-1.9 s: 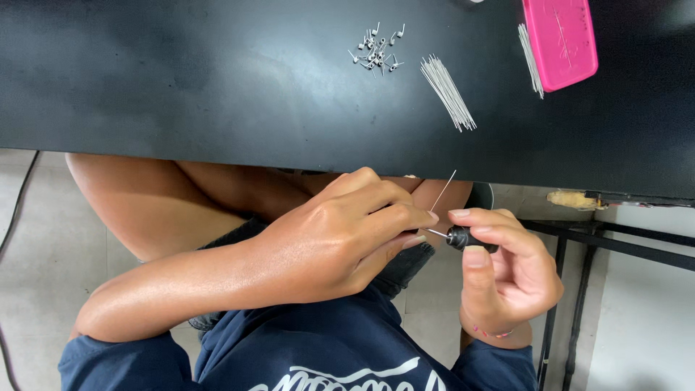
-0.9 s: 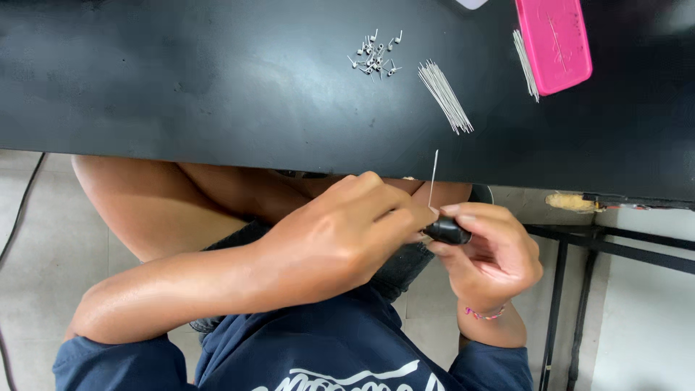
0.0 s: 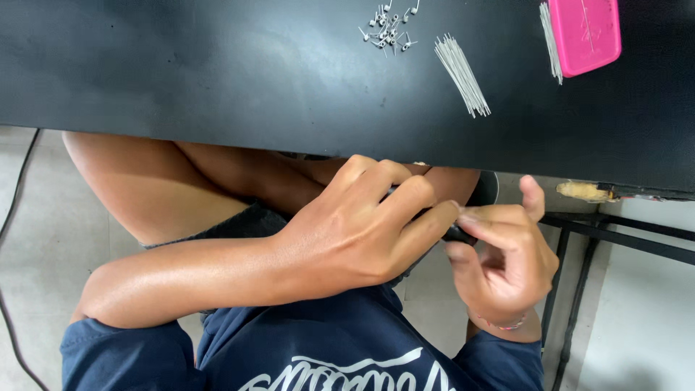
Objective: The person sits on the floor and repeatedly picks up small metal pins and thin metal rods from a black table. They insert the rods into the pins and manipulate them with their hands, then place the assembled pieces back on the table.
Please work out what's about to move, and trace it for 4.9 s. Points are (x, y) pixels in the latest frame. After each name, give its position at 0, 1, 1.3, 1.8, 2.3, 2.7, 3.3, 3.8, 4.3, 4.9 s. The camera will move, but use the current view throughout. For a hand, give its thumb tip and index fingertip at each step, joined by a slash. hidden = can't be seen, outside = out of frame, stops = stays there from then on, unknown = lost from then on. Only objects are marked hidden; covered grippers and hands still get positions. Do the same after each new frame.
black coiling tool with metal shaft: (393, 193) (400, 205) (401, 203) (399, 209) (396, 210) (392, 201) (390, 208) (379, 197) (389, 208) (388, 185)
black cylindrical winding cap: (460, 234) (468, 244) (459, 241) (443, 238) (461, 256) (458, 239) (465, 250) (446, 241) (459, 250) (484, 194)
left hand: (425, 186)/(427, 204) (431, 204)/(425, 218) (420, 194)/(420, 214) (431, 214)/(427, 231) (425, 210)/(417, 232) (413, 197)/(418, 218) (424, 210)/(418, 223) (401, 192)/(406, 215) (414, 201)/(408, 232) (440, 288)/(452, 259)
right hand: (447, 241)/(467, 230) (453, 255)/(460, 206) (450, 271)/(458, 216) (488, 237)/(479, 197) (471, 270)/(445, 197) (444, 244)/(467, 209) (446, 260)/(454, 206) (432, 250)/(454, 247) (460, 252)/(453, 210) (484, 243)/(452, 202)

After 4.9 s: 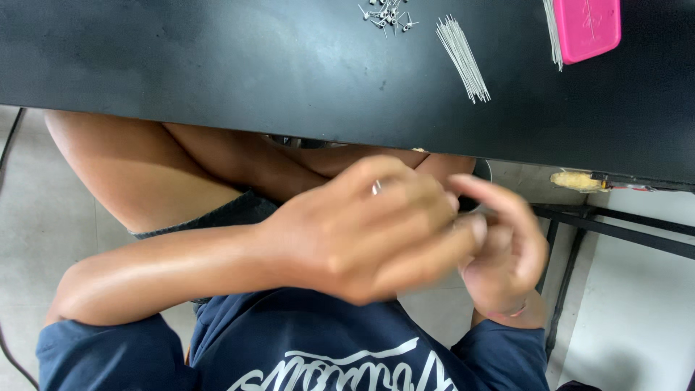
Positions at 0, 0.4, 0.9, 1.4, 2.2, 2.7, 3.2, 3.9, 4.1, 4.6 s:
black coiling tool with metal shaft: (391, 167) (390, 155) (375, 26) (439, 100) (435, 245) (442, 248) (441, 211) (421, 194) (416, 190) (402, 179)
black cylindrical winding cap: (487, 178) (503, 142) (489, 104) (491, 207) hidden hidden (496, 216) (474, 226) (465, 226) (470, 216)
thin metal wire: hidden hidden hidden (454, 163) (458, 251) (459, 261) (481, 168) (465, 163) (465, 205) (450, 249)
left hand: (447, 268)/(460, 239) (392, 176)/(389, 143) (401, 61)/(364, 8) (435, 138)/(430, 140) (425, 230)/(420, 221) (437, 259)/(474, 266) (447, 222)/(465, 205) (448, 226)/(469, 211) (444, 206)/(442, 206) (437, 179)/(429, 194)
right hand: (487, 227)/(453, 186) (497, 141)/(504, 128) (486, 67)/(484, 78) (482, 177)/(473, 182) (495, 254)/(492, 263) (470, 274)/(449, 268) (511, 229)/(506, 208) (450, 237)/(500, 211) (479, 209)/(465, 212) (493, 247)/(450, 196)

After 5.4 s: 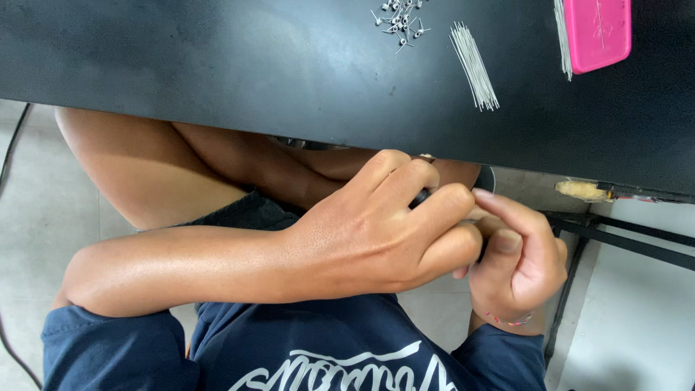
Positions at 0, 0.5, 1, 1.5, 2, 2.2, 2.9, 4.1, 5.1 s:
black coiling tool with metal shaft: (420, 198) (416, 209) (412, 203) (413, 206) (405, 198) (412, 205) (410, 202) (407, 220) (430, 132)
black cylindrical winding cap: (480, 249) (476, 254) (475, 251) (484, 257) (470, 244) (475, 251) (471, 256) (481, 250) (496, 106)
thin metal wire: (470, 267) (474, 272) hidden hidden hidden hidden hidden (470, 256) (415, 54)
left hand: (457, 204)/(439, 229) (445, 208)/(437, 233) (450, 216)/(428, 237) (446, 208)/(441, 223) (434, 195)/(436, 214) (439, 205)/(425, 241) (435, 200)/(433, 227) (473, 266)/(482, 248) (397, 84)/(361, 19)
right hand: (510, 232)/(489, 193) (490, 270)/(457, 198) (491, 250)/(511, 210) (466, 266)/(472, 207) (452, 248)/(481, 242) (491, 245)/(515, 186) (492, 267)/(456, 193) (517, 226)/(446, 185) (486, 74)/(487, 84)

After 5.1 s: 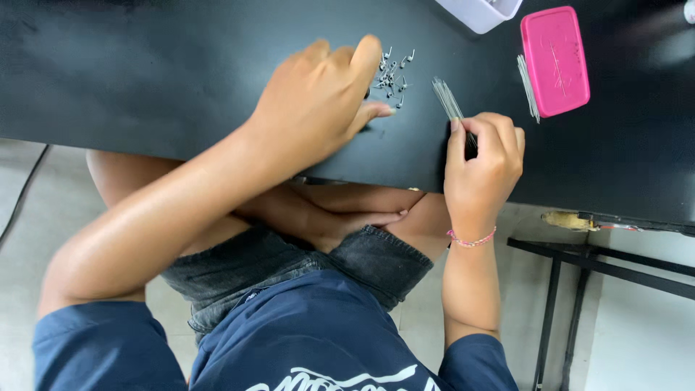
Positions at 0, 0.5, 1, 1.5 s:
black coiling tool with metal shaft: (408, 167) (416, 138) (409, 263) (398, 303)
black cylindrical winding cap: (470, 144) (477, 221) (447, 284) hidden
thin metal wire: hidden (433, 191) (442, 272) (431, 313)
left hand: (386, 127)/(353, 78) (413, 164)/(411, 165) (390, 250)/(391, 241) (386, 288)/(389, 274)
right hand: (460, 119)/(461, 127) (444, 195)/(443, 206) (471, 272)/(477, 273) (446, 322)/(434, 327)

